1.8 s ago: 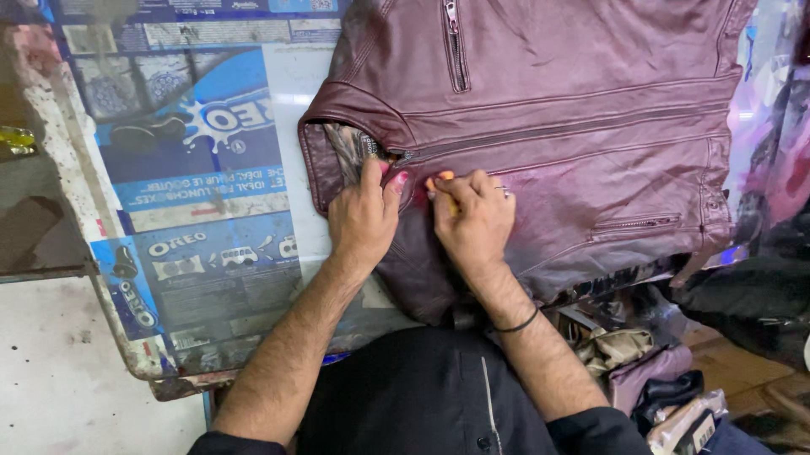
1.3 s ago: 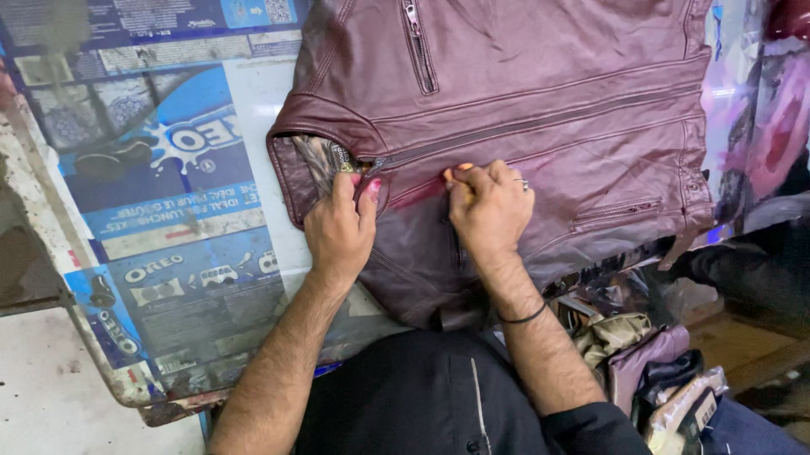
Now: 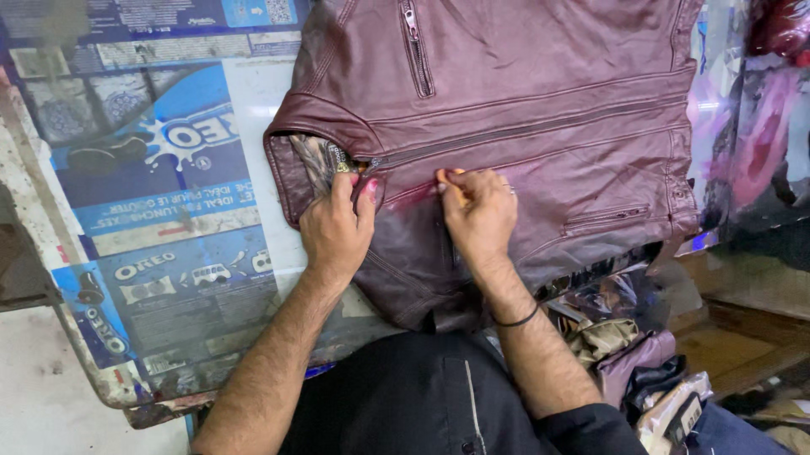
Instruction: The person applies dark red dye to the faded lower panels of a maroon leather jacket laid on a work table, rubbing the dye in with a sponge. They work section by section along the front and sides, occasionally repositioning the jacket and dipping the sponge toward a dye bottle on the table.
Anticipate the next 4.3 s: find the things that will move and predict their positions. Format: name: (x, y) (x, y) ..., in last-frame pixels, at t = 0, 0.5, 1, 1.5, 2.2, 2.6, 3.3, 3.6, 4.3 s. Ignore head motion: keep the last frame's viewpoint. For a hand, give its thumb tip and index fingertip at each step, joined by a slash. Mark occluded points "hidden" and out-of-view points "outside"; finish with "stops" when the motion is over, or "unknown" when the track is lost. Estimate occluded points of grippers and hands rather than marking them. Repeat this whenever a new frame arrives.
dye-stained orange sponge: (452, 183) (491, 181) (451, 188) (487, 188) (482, 180) (501, 187) (467, 192) (478, 182) (521, 176)
left hand: (373, 186)/(356, 180) (370, 188)/(354, 181) (369, 187)/(353, 183) (368, 188)/(351, 183) (371, 190)/(355, 184) (374, 189)/(359, 183) (375, 188)/(359, 184) (372, 188)/(356, 184) (355, 180)/(336, 175)
right hand: (449, 181)/(455, 179) (479, 195)/(494, 179) (449, 213)/(437, 187) (473, 208)/(484, 187) (479, 203)/(460, 187) (494, 202)/(503, 181) (455, 209)/(447, 188) (473, 204)/(460, 179) (504, 190)/(499, 170)

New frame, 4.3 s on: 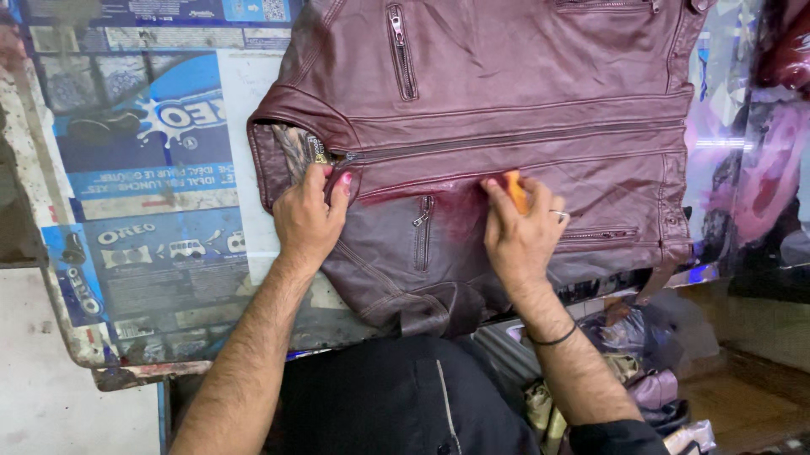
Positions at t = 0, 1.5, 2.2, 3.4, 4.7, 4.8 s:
dye-stained orange sponge: (510, 190) (477, 186) (427, 194) (393, 201) (366, 218) (380, 200)
left hand: (346, 179)/(328, 173) (345, 176)/(327, 169) (361, 184)/(347, 180) (357, 180)/(343, 174) (361, 172)/(349, 157) (361, 172)/(348, 156)
right hand: (493, 202)/(489, 182) (475, 194)/(479, 185) (425, 211)/(422, 197) (395, 211)/(394, 199) (364, 235)/(351, 219) (381, 218)/(375, 204)

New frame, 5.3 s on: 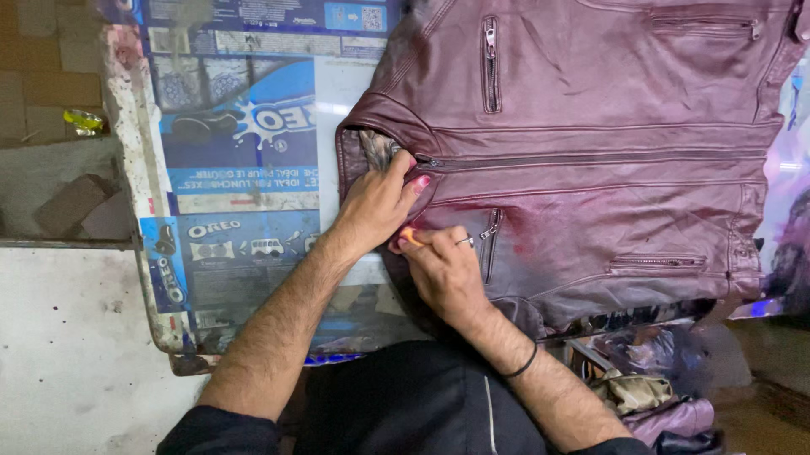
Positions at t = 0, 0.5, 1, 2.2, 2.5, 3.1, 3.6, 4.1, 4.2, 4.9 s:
dye-stained orange sponge: (408, 239) (453, 206) (409, 244) (512, 200) (474, 207) (617, 198) (533, 193) (636, 178) (672, 175) outside
left hand: (424, 180)/(411, 162) (423, 181)/(412, 159) (422, 182)/(409, 164) (410, 186)/(394, 173) (407, 181)/(391, 167) (397, 182)/(382, 167) (390, 169)/(373, 156) (344, 161)/(323, 157) (349, 186)/(327, 179) (319, 224)/(300, 218)
right hand: (413, 252)/(405, 239) (445, 229)/(435, 213) (427, 261)/(405, 245) (519, 216)/(511, 203) (488, 229)/(477, 214) (601, 210)/(598, 196) (544, 205)/(548, 194) (628, 195)/(636, 181) (660, 191)/(671, 178) outside

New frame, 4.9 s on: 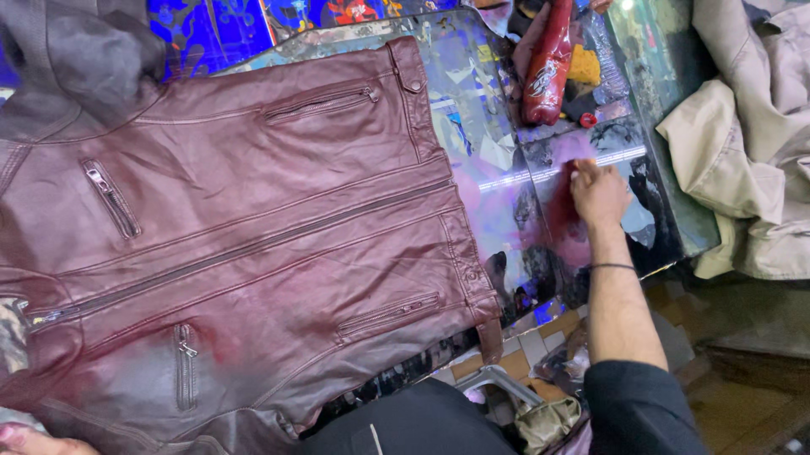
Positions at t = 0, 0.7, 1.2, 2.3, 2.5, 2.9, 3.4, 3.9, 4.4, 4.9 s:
dye-stained orange sponge: (578, 172) (576, 238) (497, 256) (494, 252) (503, 255) (463, 274) (463, 241) (472, 250) (457, 284) (472, 293)
maroon leather jacket: (240, 253) (240, 253) (240, 253) (240, 253) (240, 253) (261, 242) (265, 240) (247, 245) (240, 249) (240, 249)
left hand: (29, 392)/(16, 390) (17, 400)/(8, 398) (46, 381)/(23, 383) (210, 396)/(159, 375) (272, 393)/(249, 370) (419, 362)/(431, 334) (427, 342)/(420, 294) (431, 310)/(426, 296) (440, 310)/(432, 295) (445, 314)/(442, 295)
right hand: (568, 167)/(572, 157) (571, 236)/(580, 220) (522, 254)/(516, 232) (522, 255)/(508, 234) (532, 262)/(517, 240) (486, 272)/(478, 249) (484, 236)/(466, 214) (482, 273)/(472, 262) (477, 296)/(450, 287) (491, 298)/(472, 289)

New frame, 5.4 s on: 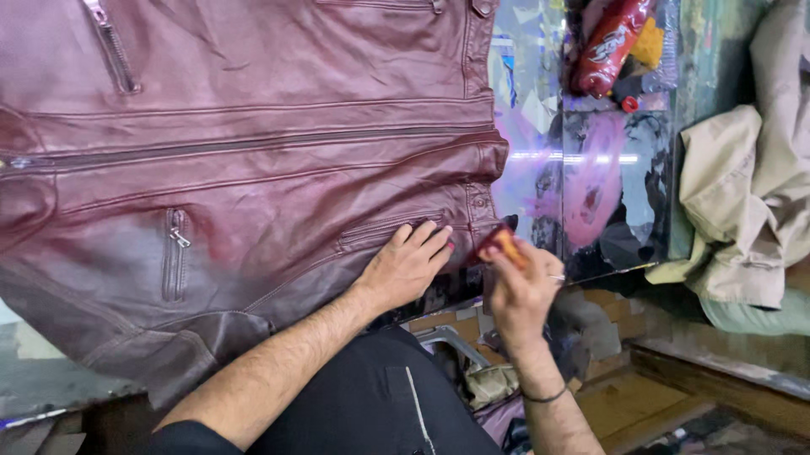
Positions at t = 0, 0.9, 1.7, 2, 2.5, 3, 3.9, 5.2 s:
dye-stained orange sponge: (502, 246) (505, 241) (482, 258) (511, 240) (498, 247) (500, 257) (499, 227) (486, 250)
right hand: (492, 269)/(486, 253) (492, 267)/(485, 251) (478, 285)/(468, 261) (503, 276)/(495, 252) (487, 284)/(480, 263) (496, 275)/(503, 258) (489, 247)/(483, 229) (469, 256)/(479, 247)

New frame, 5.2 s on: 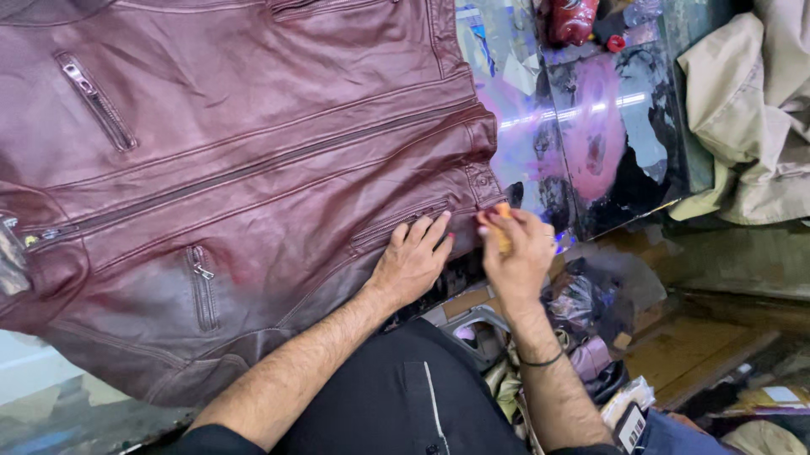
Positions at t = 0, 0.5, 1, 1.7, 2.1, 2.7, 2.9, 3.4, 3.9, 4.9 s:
dye-stained orange sponge: (497, 222) (486, 222) (451, 221) (453, 218) (462, 217) (464, 213) (471, 211) (478, 209) (445, 250) (351, 265)
left hand: (443, 257)/(450, 235) (433, 254)/(443, 233) (433, 255)/(437, 207) (435, 253)/(437, 201) (435, 253)/(439, 203) (438, 248)/(443, 198) (441, 248)/(445, 197) (439, 246)/(445, 198) (366, 273)/(347, 231) (357, 299)/(327, 233)
right hand: (481, 232)/(490, 221) (476, 231)/(485, 217) (455, 230)/(456, 229) (458, 227)/(461, 218) (456, 219)/(459, 215) (460, 213)/(463, 208) (461, 212)/(466, 208) (473, 210)/(479, 205) (437, 262)/(451, 243) (355, 271)/(354, 266)

